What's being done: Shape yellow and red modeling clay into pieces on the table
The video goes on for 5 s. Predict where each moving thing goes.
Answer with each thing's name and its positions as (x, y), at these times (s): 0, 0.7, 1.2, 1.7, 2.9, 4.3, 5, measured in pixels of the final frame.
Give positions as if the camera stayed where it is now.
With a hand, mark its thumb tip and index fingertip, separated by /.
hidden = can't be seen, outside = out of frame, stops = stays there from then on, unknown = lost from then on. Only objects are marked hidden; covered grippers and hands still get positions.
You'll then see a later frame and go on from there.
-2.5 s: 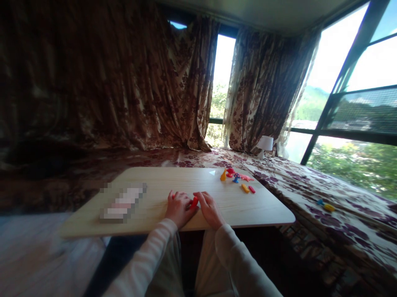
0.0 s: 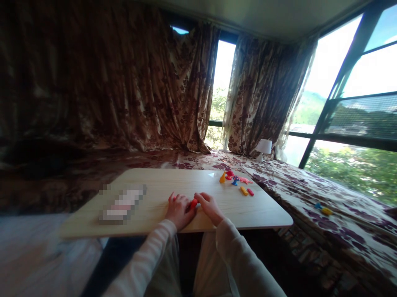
red clay ball: hidden hidden hidden hidden (189, 205) (189, 208) (173, 201)
left hand: (196, 207)/(192, 207) (196, 207)/(192, 207) (197, 207)/(192, 209) (197, 208)/(192, 207) (195, 204)/(191, 206) (194, 207)/(193, 208) (174, 191)/(172, 189)
right hand: (193, 195)/(192, 193) (195, 198)/(192, 197) (195, 197)/(194, 198) (194, 200)/(192, 199) (196, 197)/(191, 199) (194, 198)/(192, 197) (190, 212)/(187, 202)

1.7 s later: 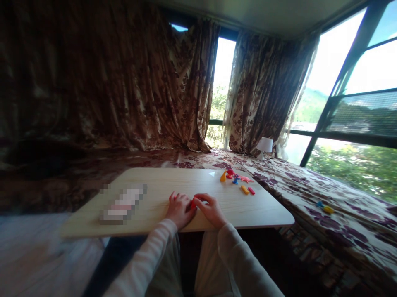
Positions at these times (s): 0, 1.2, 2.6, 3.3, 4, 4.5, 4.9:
red clay strip: (194, 203) (192, 200) (193, 204) hidden hidden hidden (199, 215)
red clay ball: hidden (189, 204) (190, 208) (173, 200) stops
left hand: (197, 207)/(193, 207) (196, 203)/(191, 205) (194, 206)/(193, 207) (175, 191)/(172, 189) (171, 189)/(169, 188) stops
right hand: (194, 200)/(193, 199) (196, 197)/(191, 198) (195, 198)/(193, 197) (191, 211)/(188, 202) (188, 227)/(183, 214) (187, 214)/(185, 204) (198, 217)/(192, 211)

